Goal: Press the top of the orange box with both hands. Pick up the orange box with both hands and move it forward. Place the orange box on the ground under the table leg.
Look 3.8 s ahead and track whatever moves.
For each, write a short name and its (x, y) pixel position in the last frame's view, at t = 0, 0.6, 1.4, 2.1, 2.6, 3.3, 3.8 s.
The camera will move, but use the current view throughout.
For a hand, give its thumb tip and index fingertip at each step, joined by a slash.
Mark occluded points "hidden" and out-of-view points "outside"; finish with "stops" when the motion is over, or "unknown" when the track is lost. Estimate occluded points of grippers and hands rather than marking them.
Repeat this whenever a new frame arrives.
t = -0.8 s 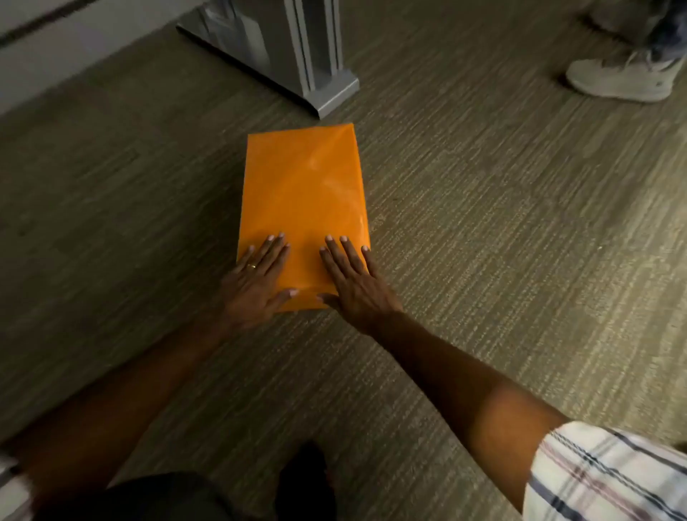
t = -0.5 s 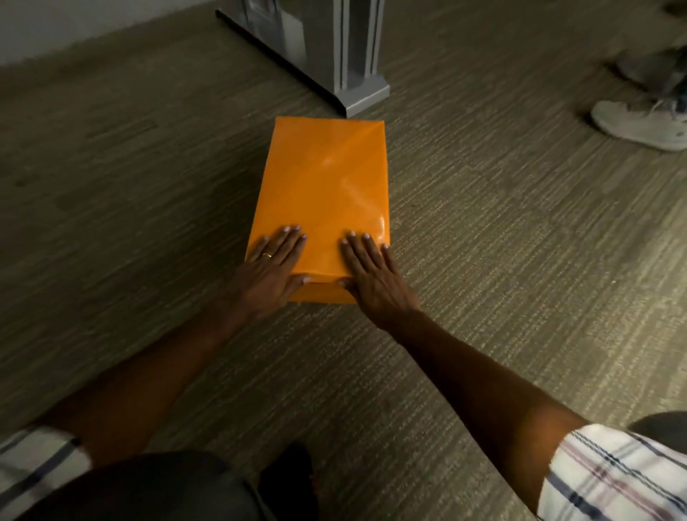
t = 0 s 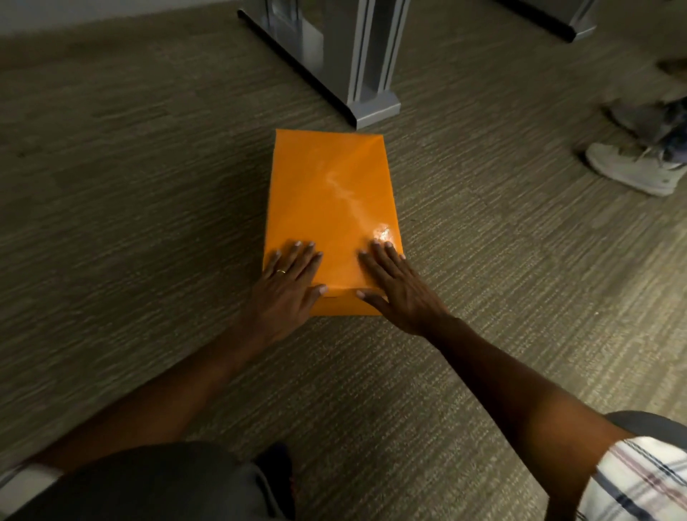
orange box: (332, 215) (333, 219) (128, 257) outside outside outside outside
left hand: (323, 288)/(318, 256) (294, 267)/(266, 238) (74, 379)/(50, 329) outside unknown
right hand: (361, 292)/(369, 249) (365, 263)/(372, 255) (218, 291)/(226, 278) outside/(8, 386) unknown

